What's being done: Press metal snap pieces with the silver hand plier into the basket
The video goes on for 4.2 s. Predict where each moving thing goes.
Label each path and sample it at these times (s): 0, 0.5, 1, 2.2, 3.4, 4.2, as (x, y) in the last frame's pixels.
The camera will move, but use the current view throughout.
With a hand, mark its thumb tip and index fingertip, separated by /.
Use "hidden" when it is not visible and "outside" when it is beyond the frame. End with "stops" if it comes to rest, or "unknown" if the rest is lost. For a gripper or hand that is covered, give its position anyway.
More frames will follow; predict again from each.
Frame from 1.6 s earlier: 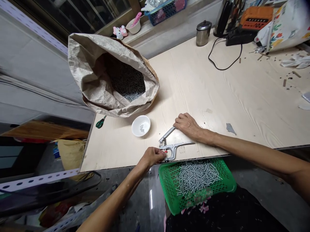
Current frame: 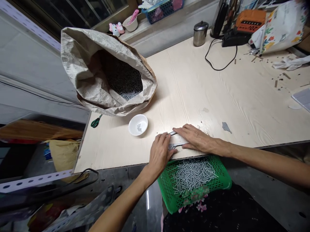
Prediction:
silver hand plier: (174, 142) (178, 139) (167, 143) stops
left hand: (175, 148)/(172, 137) (179, 142)/(180, 139) (157, 146)/(156, 150) (138, 125)/(139, 127) (155, 148)/(157, 148) (161, 149)/(161, 151)
right hand: (182, 146)/(173, 132) (183, 140)/(185, 141) (181, 146)/(180, 140) (176, 141)/(179, 143) (177, 141)/(180, 143) (179, 139)/(181, 144)

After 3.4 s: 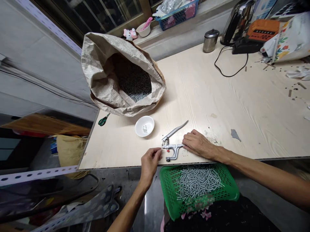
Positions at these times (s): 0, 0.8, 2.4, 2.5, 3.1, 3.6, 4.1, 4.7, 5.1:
silver hand plier: (173, 145) (173, 144) (175, 146) (176, 146) (177, 148) (183, 144) (169, 146) (168, 141) (169, 139)
right hand: (183, 144)/(186, 146) (185, 142)/(187, 148) (183, 146)/(181, 130) (188, 155)/(182, 129) (191, 152)/(184, 136) (189, 147)/(187, 142) (184, 150)/(180, 140) (178, 140)/(179, 141) (178, 138)/(179, 140)

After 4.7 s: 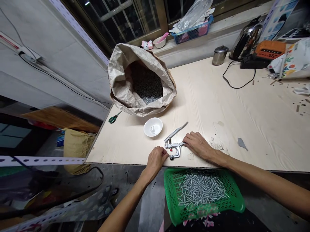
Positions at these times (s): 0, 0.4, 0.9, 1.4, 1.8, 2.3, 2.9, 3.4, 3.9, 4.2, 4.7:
silver hand plier: (175, 144) (176, 142) (175, 141) (176, 142) (177, 142) (176, 146) (177, 146) (182, 145) (185, 144) (177, 149) (175, 146)
left hand: (166, 155)/(166, 157) (155, 139)/(156, 140) (153, 126)/(154, 128) (172, 146)/(171, 150) (171, 148)/(171, 151) (175, 154)/(171, 157) (175, 155)/(171, 158) (183, 152)/(182, 138) (185, 147)/(185, 145) (169, 142)/(168, 141) (166, 156)/(165, 160)
right hand: (184, 143)/(185, 145) (185, 141)/(186, 143) (185, 140)/(186, 143) (187, 140)/(187, 144) (187, 140)/(188, 145) (185, 152)/(184, 142) (188, 151)/(183, 134) (188, 151)/(184, 139) (189, 145)/(190, 144) (189, 152)/(186, 141) (184, 145)/(186, 146)

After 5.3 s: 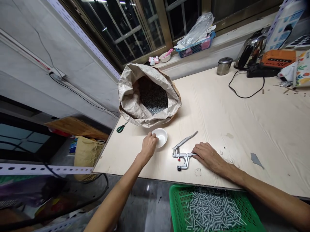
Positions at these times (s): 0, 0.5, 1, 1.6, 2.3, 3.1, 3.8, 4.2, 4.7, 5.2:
silver hand plier: (184, 154) (183, 153) (184, 155) (183, 157) (185, 161) (188, 162) (199, 163) (199, 159) (181, 159) (180, 158)
left hand: (155, 140)/(157, 143) (156, 139)/(158, 140) (178, 161)/(176, 164) (179, 166)/(176, 169) (185, 173)/(175, 178) (185, 173)/(175, 177) (203, 169)/(203, 153) (201, 161)/(199, 160) (200, 173)/(202, 169) (173, 163)/(170, 167)
right hand: (193, 153)/(195, 156) (192, 152)/(194, 155) (195, 154)/(196, 159) (194, 155)/(196, 161) (197, 145)/(193, 145) (205, 173)/(195, 146) (204, 170)/(201, 154) (199, 160)/(203, 158) (198, 142)/(199, 143) (198, 139)/(197, 143)

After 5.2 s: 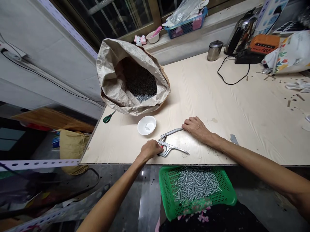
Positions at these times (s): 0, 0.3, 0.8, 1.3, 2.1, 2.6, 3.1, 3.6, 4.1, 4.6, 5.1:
silver hand plier: (169, 144) (168, 142) (167, 142) (167, 141) (168, 144) (169, 145) (173, 143) (177, 142) (168, 147) (166, 148) (168, 141)
left hand: (162, 149)/(159, 152) (161, 152)/(161, 154) (145, 127)/(147, 131) (154, 138)/(154, 140) (163, 151)/(162, 154) (165, 154)/(163, 157) (174, 150)/(172, 138) (179, 143)/(178, 142) (162, 152)/(159, 157) (160, 157)/(158, 161) (146, 135)/(147, 135)
right hand: (186, 126)/(185, 129) (187, 126)/(185, 129) (187, 124)/(184, 128) (176, 146)/(177, 147) (180, 144)/(180, 147) (182, 150)/(172, 129) (181, 148)/(174, 136) (179, 142)/(181, 141) (177, 151)/(175, 148) (175, 146)/(175, 147) (177, 143)/(177, 145)

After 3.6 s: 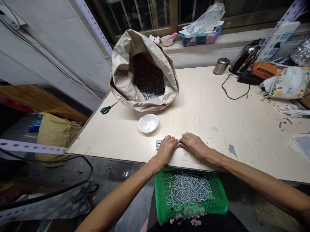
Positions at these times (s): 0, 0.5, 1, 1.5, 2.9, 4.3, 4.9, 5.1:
silver hand plier: (178, 144) (168, 148) (166, 148) (169, 142) (167, 148) (177, 147) (176, 148) (171, 150)
left hand: (180, 145)/(178, 144) (161, 152)/(157, 157) (159, 157)/(157, 160) (148, 132)/(148, 133) (163, 157)/(159, 161) (174, 153)/(176, 140) (177, 156)/(180, 151) (166, 151)/(165, 151)
right hand: (180, 144)/(181, 144) (177, 153)/(175, 149) (175, 148)/(175, 149) (177, 145)/(177, 147) (175, 149)/(176, 149) (182, 156)/(179, 141) (181, 149)/(181, 141) (183, 137)/(181, 138)

